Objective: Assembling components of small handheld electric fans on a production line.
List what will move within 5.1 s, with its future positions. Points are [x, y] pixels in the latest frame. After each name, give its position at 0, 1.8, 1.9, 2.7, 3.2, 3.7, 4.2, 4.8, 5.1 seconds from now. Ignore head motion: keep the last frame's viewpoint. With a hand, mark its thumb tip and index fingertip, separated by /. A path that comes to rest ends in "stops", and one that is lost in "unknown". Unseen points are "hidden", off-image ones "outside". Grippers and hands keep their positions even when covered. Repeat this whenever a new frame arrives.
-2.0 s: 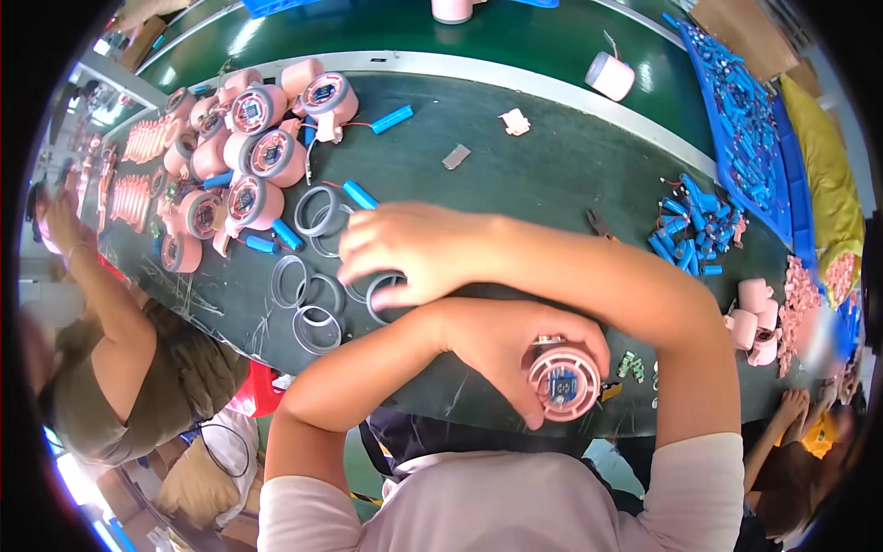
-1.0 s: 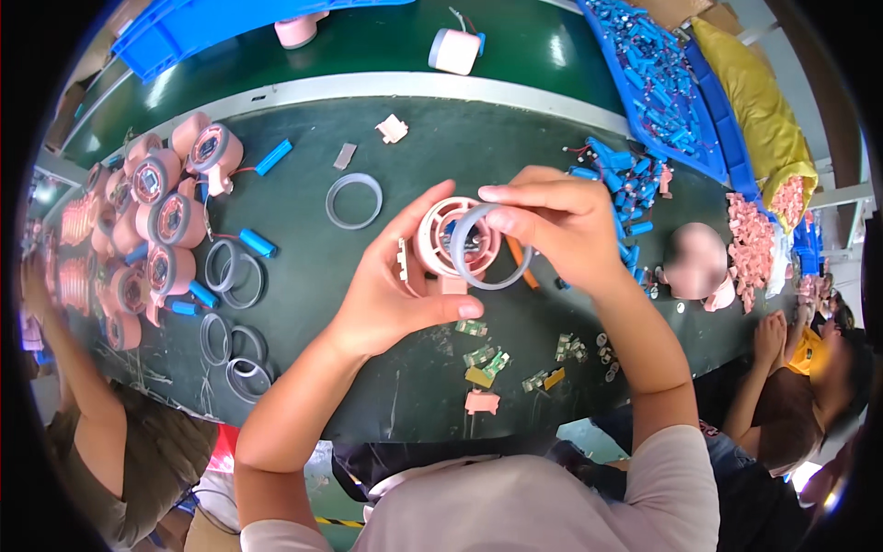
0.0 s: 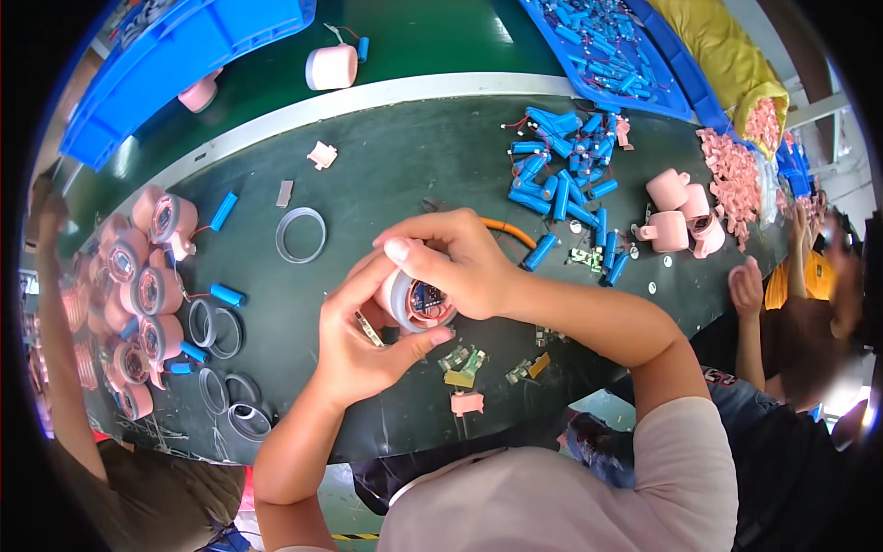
pink fan head: [418, 297] [390, 214] [387, 214] [312, 76] stops
pink fan head: hidden hidden hidden hidden [581, 181] [402, 311] [354, 257] [369, 263] [365, 260]
gray plastic ring: [421, 298] [415, 201] [412, 203] [374, 83] stops
gray plastic ring: [301, 235] [301, 235] [301, 235] [301, 235] [301, 235] [301, 235] [392, 233] [355, 325] [360, 323]
left hand: [443, 331]/[418, 244] [378, 260]/[381, 241] [374, 258]/[374, 239] [350, 248]/[341, 218] [295, 242]/[251, 197] [446, 357]/[422, 279] [412, 328]/[332, 198] [429, 348]/[360, 208] [426, 347]/[357, 207]
right hand: [388, 250]/[383, 255] [399, 267]/[394, 253] [395, 271]/[388, 254] [565, 89]/[583, 46] [603, 170]/[576, 118] [336, 226]/[309, 213] [423, 185]/[390, 168] [362, 339]/[329, 307] [369, 336]/[333, 306]

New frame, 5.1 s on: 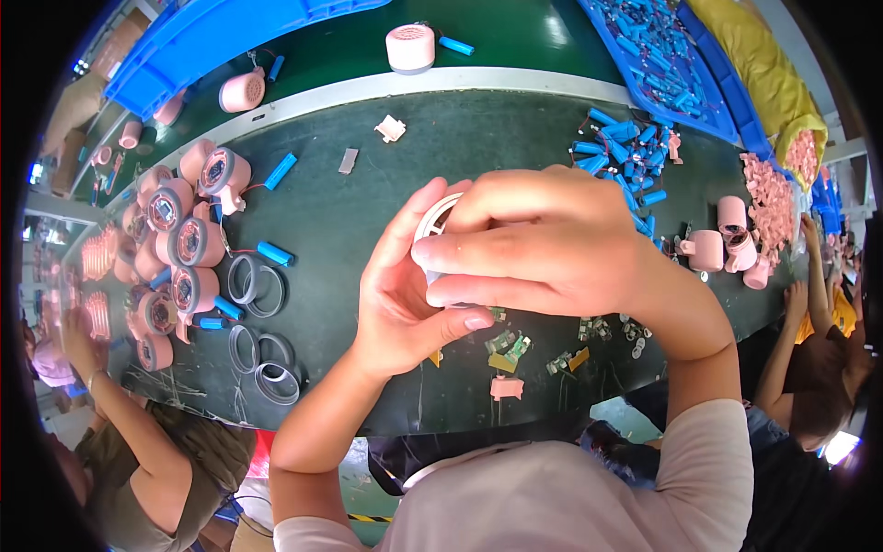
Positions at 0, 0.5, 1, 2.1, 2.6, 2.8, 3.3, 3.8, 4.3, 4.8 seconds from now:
pink fan head: [444, 228] [472, 264] [448, 234] [396, 186] [396, 186] [403, 174] [444, 197] [461, 199] [458, 196] [382, 164]
gray plastic ring: [444, 283] [469, 263] [449, 238] [396, 181] [396, 181] [400, 164] [452, 185] [431, 184] [411, 184] [391, 184]
blue battery with wires: hidden hidden hidden hidden [512, 246] [522, 231] [521, 225] [501, 218] [481, 212] [461, 205]
left hand: [487, 322]/[440, 177] [489, 319]/[453, 190] [476, 270]/[445, 191] [374, 206]/[341, 178] [425, 273]/[439, 251] [435, 242]/[450, 212] [435, 230]/[444, 199] [445, 240]/[453, 217] [427, 218]/[428, 204] [462, 236]/[431, 184]
right hand: [446, 298]/[423, 260] [455, 257]/[450, 200] [400, 182]/[411, 205] [705, 120]/[703, 118] [497, 207]/[484, 200] [542, 148]/[533, 155] [466, 221]/[454, 206] [464, 235]/[464, 230] [448, 229]/[440, 220] [437, 131]/[425, 123]

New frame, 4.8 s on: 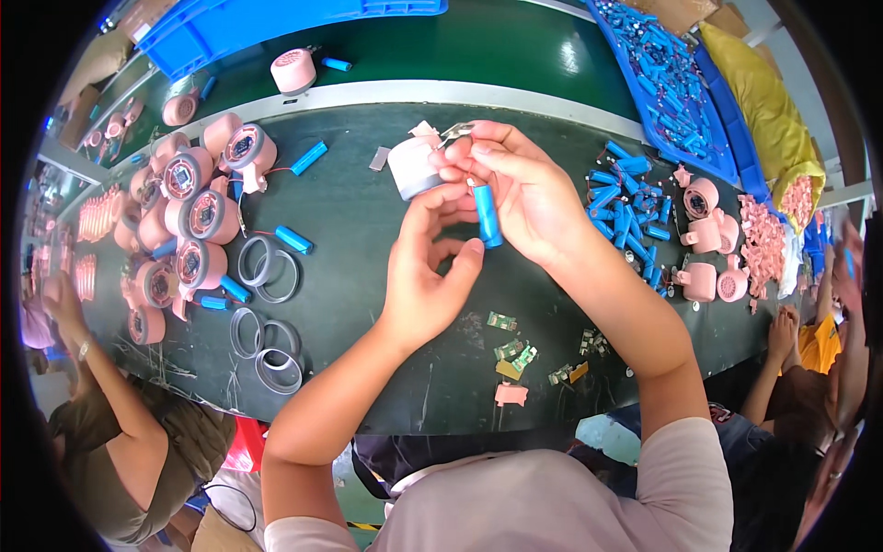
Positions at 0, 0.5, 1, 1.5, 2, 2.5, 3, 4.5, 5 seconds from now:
pink fan head: [417, 166] [442, 166] [444, 167] [448, 168] [458, 167] [476, 169] [510, 36] stops
pink fan head: hidden hidden hidden hidden hidden hidden hidden [511, 380] [512, 304]
gray plastic ring: [422, 186] [445, 183] [444, 184] [447, 185] [460, 185] [476, 187] [510, 45] stops
gray plastic ring: [257, 261] [257, 261] [257, 261] [257, 261] [257, 261] [257, 261] [257, 261] [271, 255] [514, 128]
blue battery with wires: [487, 215] [461, 205] [464, 237] [475, 221] [477, 204] [535, 195] [525, 28] stops
blue battery with wires: hidden hidden [456, 249] [469, 246] [463, 224] [421, 200] [419, 209] hidden [423, 223]
left hand: [487, 244]/[464, 191] [454, 222]/[444, 215] [427, 201]/[420, 206] [431, 200]/[422, 203] [452, 232]/[445, 218] [415, 203]/[407, 201] [451, 240]/[449, 235] [489, 394]/[553, 354] [485, 311]/[530, 244]
right hand: [480, 143]/[466, 133] [494, 157]/[499, 137] [477, 190]/[474, 147] [483, 190]/[483, 169] [524, 155]/[506, 179] [550, 123]/[522, 158] [646, 91]/[651, 84] [299, 273]/[282, 267] [566, 101]/[535, 140]

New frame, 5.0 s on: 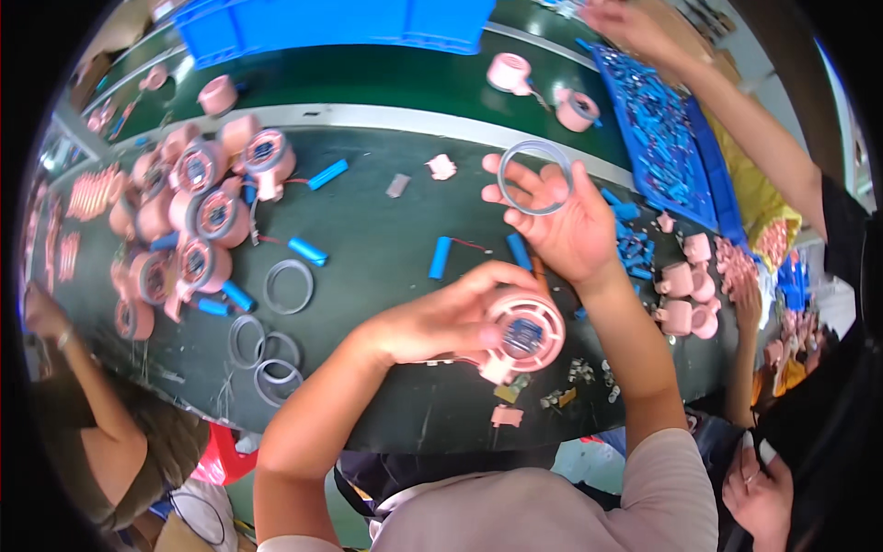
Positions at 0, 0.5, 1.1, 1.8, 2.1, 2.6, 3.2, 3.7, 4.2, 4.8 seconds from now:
pink fan head: [523, 333] [499, 238] [513, 250] [512, 271] [492, 240] [478, 239] [484, 223] [505, 264] [490, 267] [495, 241]
gray plastic ring: [534, 177] [526, 253] [531, 274] [515, 278] [496, 243] [479, 238] [489, 212] [513, 281] [498, 282] [501, 260]
blue battery with wires: [519, 251] [519, 251] [519, 251] [519, 251] [519, 251] [520, 251] [566, 282] [546, 275] hidden hidden
left hand: [505, 336]/[537, 281] [489, 304]/[464, 193] [495, 325]/[483, 202] [510, 320]/[505, 238] [495, 286]/[467, 212] [473, 275]/[435, 205] [452, 283]/[456, 267] [464, 261]/[474, 240] [461, 256]/[468, 240] [463, 255]/[445, 202]
right hand: [579, 157]/[552, 190] [528, 288]/[512, 226] [533, 317]/[502, 309] [496, 207]/[478, 239] [531, 150]/[516, 196] [515, 222]/[515, 226] [517, 263]/[512, 252] [491, 258]/[495, 247] [479, 253]/[480, 243] [493, 180]/[493, 181]

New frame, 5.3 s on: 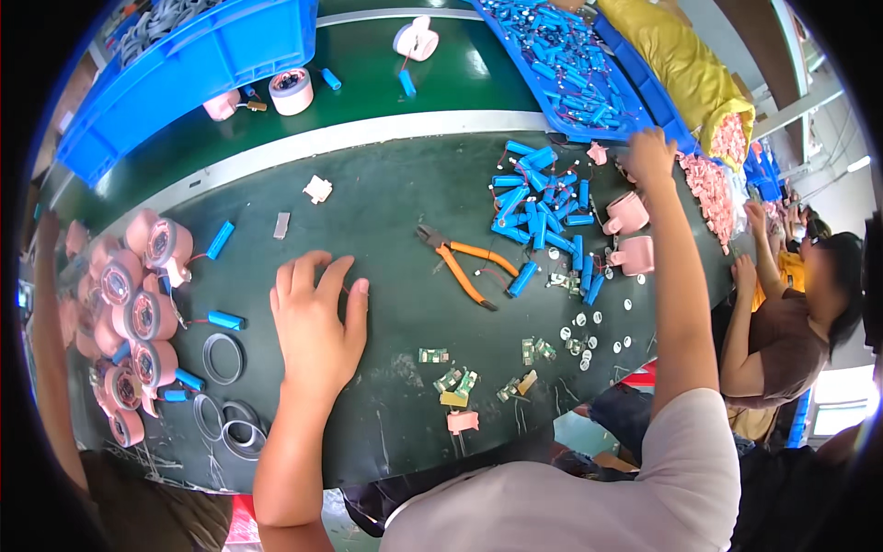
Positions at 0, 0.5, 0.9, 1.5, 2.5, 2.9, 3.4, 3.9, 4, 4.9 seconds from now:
pink fan head: [605, 165] [574, 160] [356, 287] [300, 261] [306, 304] [315, 287] [323, 282] [327, 302] [318, 308] [371, 338]
blue battery with wires: [312, 301] [312, 301] [312, 301] [312, 301] hidden hidden hidden [358, 267] [352, 281] [406, 359]
left hand: [359, 289]/[344, 263] [323, 272]/[321, 249] [342, 275]/[332, 244] [250, 251]/[253, 244] [315, 267]/[312, 237] [323, 260]/[324, 237] [322, 266]/[322, 254] [298, 279]/[319, 279] [280, 269]/[302, 271] [461, 346]/[456, 275]
right hand: [626, 158]/[634, 144] [618, 125]/[618, 115] [362, 268]/[339, 248] [345, 325]/[334, 306] [350, 254]/[328, 240] [342, 252]/[338, 242] [337, 273]/[330, 265] [385, 264]/[332, 176] [372, 279]/[318, 207] [273, 335]/[243, 330]

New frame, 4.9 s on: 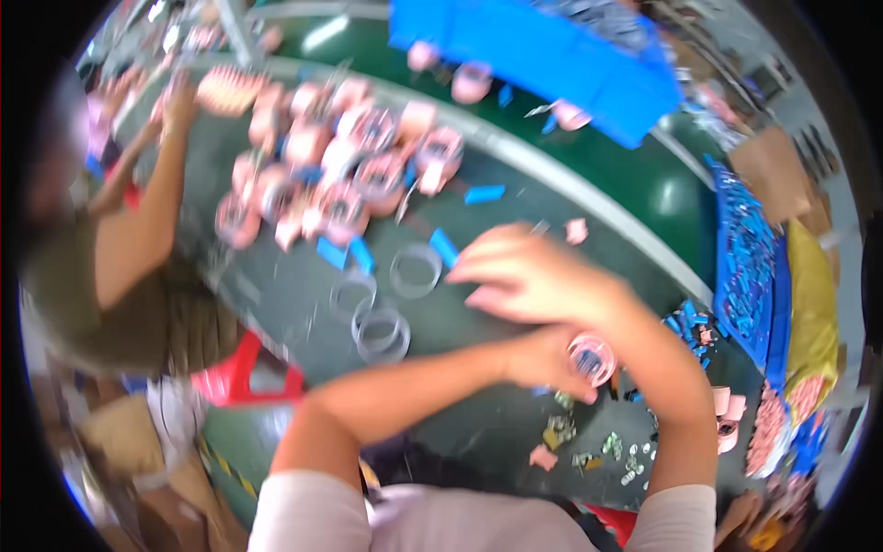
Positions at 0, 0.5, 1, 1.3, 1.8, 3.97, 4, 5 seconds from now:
pink fan head: [590, 359] [553, 315] [580, 313] [583, 315] [584, 318] [583, 301] [582, 301] [586, 320]
gray plastic ring: [415, 270] [541, 208] [600, 319] [604, 339] [606, 345] [607, 320] [605, 319] [607, 339]
blue battery with wires: [541, 389] [522, 376] [528, 373] [531, 380] [530, 380] [533, 370] [532, 370] hidden
left hand: [590, 405]/[613, 360] [565, 354]/[576, 304] [579, 358]/[582, 273] [577, 374]/[592, 276] [574, 380]/[595, 278] [586, 358]/[581, 257] [586, 361]/[583, 259] [584, 385]/[595, 277]
right hand: [479, 300]/[462, 277] [556, 209]/[551, 191] [612, 303]/[611, 290] [609, 331]/[618, 311] [594, 345]/[613, 319] [619, 312]/[630, 288] [617, 312]/[630, 287] [608, 338]/[623, 312]

